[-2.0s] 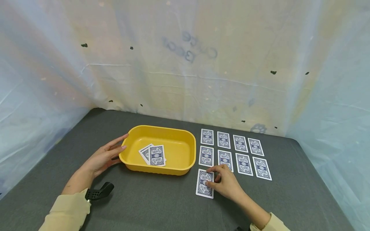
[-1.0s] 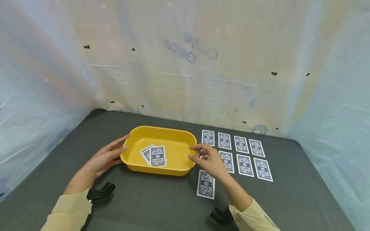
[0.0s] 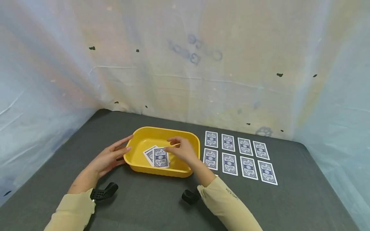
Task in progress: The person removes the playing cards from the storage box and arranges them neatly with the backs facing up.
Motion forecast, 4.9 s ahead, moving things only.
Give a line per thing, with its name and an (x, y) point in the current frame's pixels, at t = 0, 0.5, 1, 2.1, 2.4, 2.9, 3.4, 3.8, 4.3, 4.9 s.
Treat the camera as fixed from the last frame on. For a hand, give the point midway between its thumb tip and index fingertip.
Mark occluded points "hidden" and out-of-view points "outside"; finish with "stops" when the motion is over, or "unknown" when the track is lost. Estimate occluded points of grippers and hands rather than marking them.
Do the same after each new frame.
blue-backed playing card: (161, 157) (161, 157) (163, 157) (167, 155) (171, 154) (179, 155) (190, 159) (198, 164) (213, 171) (227, 182)
right hand: (163, 146) (157, 154) (159, 158) (165, 150) (169, 150) (178, 151) (189, 155) (198, 161) (214, 167) (228, 178)

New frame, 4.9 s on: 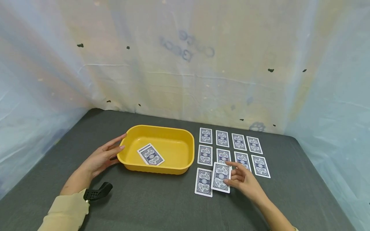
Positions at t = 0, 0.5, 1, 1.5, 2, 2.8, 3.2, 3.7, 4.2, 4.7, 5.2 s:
blue-backed playing card: (221, 177) (225, 183) stops
right hand: (222, 173) (226, 178) (226, 180) (225, 181) (222, 175) (197, 154) (179, 149) (158, 147) (148, 149) (146, 153) (149, 156)

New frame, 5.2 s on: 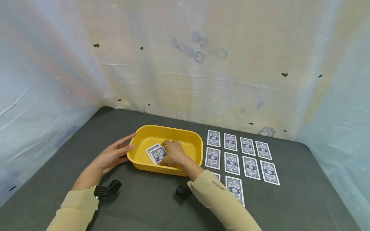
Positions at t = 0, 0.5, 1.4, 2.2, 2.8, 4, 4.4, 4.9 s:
blue-backed playing card: (161, 156) (165, 155) (170, 153) (178, 153) (190, 154) (217, 173) (230, 179) (242, 186)
right hand: (157, 156) (161, 152) (166, 148) (176, 149) (189, 152) (215, 170) (228, 176) (240, 182)

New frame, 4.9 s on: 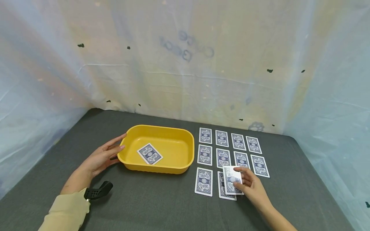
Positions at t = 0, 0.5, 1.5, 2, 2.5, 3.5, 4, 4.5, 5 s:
blue-backed playing card: (233, 180) (242, 186) (248, 189) stops
right hand: (231, 177) (241, 183) (242, 186) (242, 185) (234, 167) (195, 148) (174, 139) (157, 139) (148, 142)

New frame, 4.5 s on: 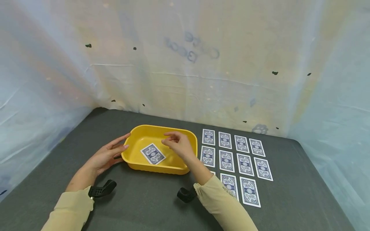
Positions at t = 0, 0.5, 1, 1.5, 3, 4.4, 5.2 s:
blue-backed playing card: (153, 154) (153, 154) (153, 154) (152, 154) (166, 152) (190, 151) (210, 158)
right hand: (160, 139) (152, 142) (149, 148) (148, 151) (162, 146) (189, 144) (208, 152)

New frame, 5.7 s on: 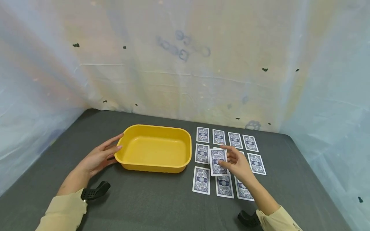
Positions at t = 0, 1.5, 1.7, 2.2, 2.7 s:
blue-backed playing card: (219, 162) (259, 186) (262, 187) (265, 189) (263, 190)
right hand: (217, 155) (257, 177) (260, 179) (262, 181) (261, 183)

